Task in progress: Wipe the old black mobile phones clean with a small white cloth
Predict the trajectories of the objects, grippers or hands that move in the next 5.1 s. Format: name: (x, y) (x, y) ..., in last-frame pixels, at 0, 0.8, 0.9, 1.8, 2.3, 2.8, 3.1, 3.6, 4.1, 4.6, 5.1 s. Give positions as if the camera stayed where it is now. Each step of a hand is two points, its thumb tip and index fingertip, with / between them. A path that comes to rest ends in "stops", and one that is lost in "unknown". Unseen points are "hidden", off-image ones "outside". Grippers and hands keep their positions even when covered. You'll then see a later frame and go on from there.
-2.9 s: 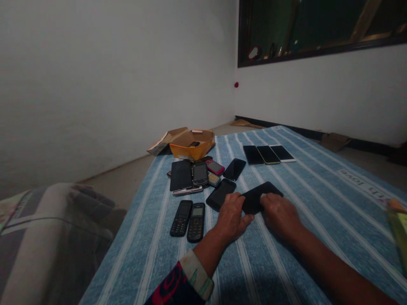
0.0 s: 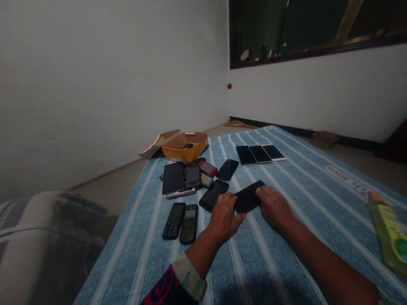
small white cloth: (258, 191) (255, 189) (259, 187) hidden hidden (230, 192) (230, 193) (231, 192) hidden hidden hidden
left hand: (244, 216)/(241, 199) (245, 215)/(240, 199) (245, 214)/(240, 199) (241, 212)/(234, 188) (240, 213)/(232, 188) stops
right hand: (263, 198)/(257, 199) (261, 197)/(252, 194) (264, 195)/(256, 194) (233, 204)/(223, 202) (235, 200)/(227, 203) (238, 202)/(227, 203) (238, 201)/(227, 204) (238, 201)/(226, 201) (249, 192)/(240, 193) (267, 185)/(260, 185) (241, 198)/(233, 200)

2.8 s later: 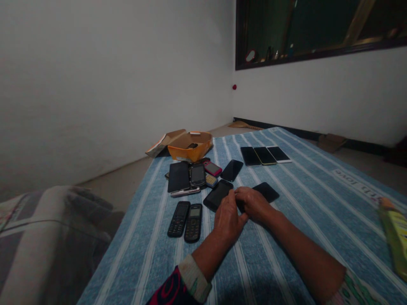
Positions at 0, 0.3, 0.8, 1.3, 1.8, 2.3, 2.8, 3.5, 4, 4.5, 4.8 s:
right hand: (242, 202)/(231, 203) (242, 201)/(231, 204) (242, 201)/(230, 201) (253, 193)/(244, 193) (272, 186)/(264, 186) (245, 198)/(237, 200) (265, 186)/(259, 187) (271, 189)/(268, 189) (272, 188)/(267, 188) (246, 198)/(239, 199) (246, 197)/(239, 199)

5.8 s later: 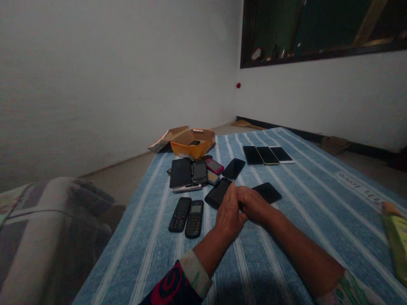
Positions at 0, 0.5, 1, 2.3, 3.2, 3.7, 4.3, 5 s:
left hand: (245, 212)/(233, 184) (245, 212)/(234, 183) (243, 212)/(233, 183) (247, 210)/(236, 182) (248, 212)/(241, 189) (248, 212)/(244, 193) (249, 212)/(245, 198) (249, 212)/(245, 197)
right hand: (238, 203)/(227, 204) (240, 207)/(232, 214) (239, 204)/(229, 207) (240, 190)/(234, 190) (274, 183)/(269, 186) (276, 188)/(273, 190) (285, 200)/(282, 204) (268, 206)/(264, 208)

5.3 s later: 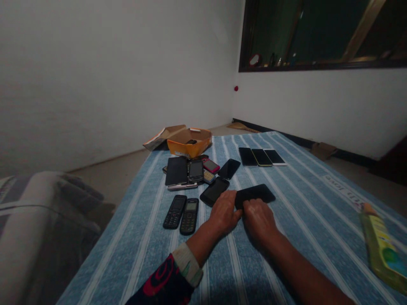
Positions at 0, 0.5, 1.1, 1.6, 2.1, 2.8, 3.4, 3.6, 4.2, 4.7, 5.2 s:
small white cloth: hidden hidden hidden (235, 210) (243, 208) (253, 207) (254, 202) (254, 200) (255, 196) hidden hidden
left hand: (241, 210)/(239, 198) (238, 218)/(241, 200) (241, 225)/(238, 189) (239, 219)/(237, 189) (239, 221)/(238, 189) (243, 218)/(238, 190) (243, 213)/(238, 191) stops
right hand: (248, 209)/(245, 212) (243, 212)/(238, 215) (237, 211)/(236, 216) (238, 207)/(235, 209) (240, 209)/(238, 213) (258, 204)/(255, 207) (253, 205)/(250, 210) (265, 199)/(262, 203) (260, 199)/(256, 203) (239, 199)/(235, 201) (246, 195)/(242, 196)

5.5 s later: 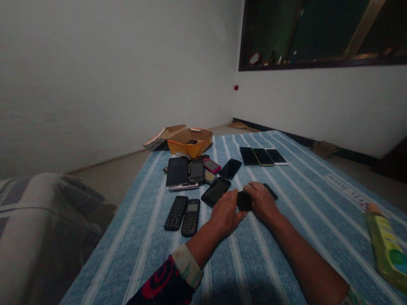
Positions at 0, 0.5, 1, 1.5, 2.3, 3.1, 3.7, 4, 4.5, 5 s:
right hand: (251, 194)/(243, 192) (243, 197)/(235, 195) (243, 197)/(236, 193) (254, 191)/(246, 189) (242, 194)/(234, 193) (240, 193)/(233, 189) (258, 188)/(252, 188) (266, 187)/(260, 187) (240, 194)/(231, 183) (239, 195)/(231, 182)

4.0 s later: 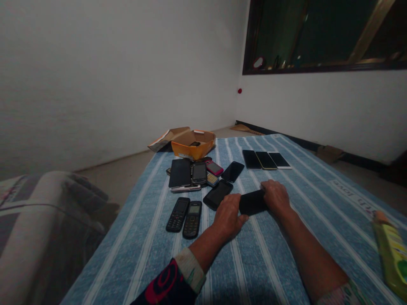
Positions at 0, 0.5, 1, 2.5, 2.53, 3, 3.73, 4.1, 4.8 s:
small white cloth: hidden (237, 193) (237, 196) (237, 198) (237, 198) (255, 191) (260, 187) stops
left hand: (246, 218)/(244, 200) (244, 216)/(239, 188) (244, 214)/(241, 194) (244, 216)/(239, 196) (244, 216)/(239, 196) (245, 217)/(239, 198) (245, 217)/(241, 196) (245, 217)/(242, 198) (245, 217)/(244, 198)
right hand: (269, 190)/(262, 190) (242, 197)/(233, 186) (241, 198)/(233, 185) (240, 197)/(233, 195) (241, 197)/(234, 194) (258, 190)/(252, 188) (264, 188)/(259, 188) (265, 189)/(261, 189) (261, 189)/(257, 190)

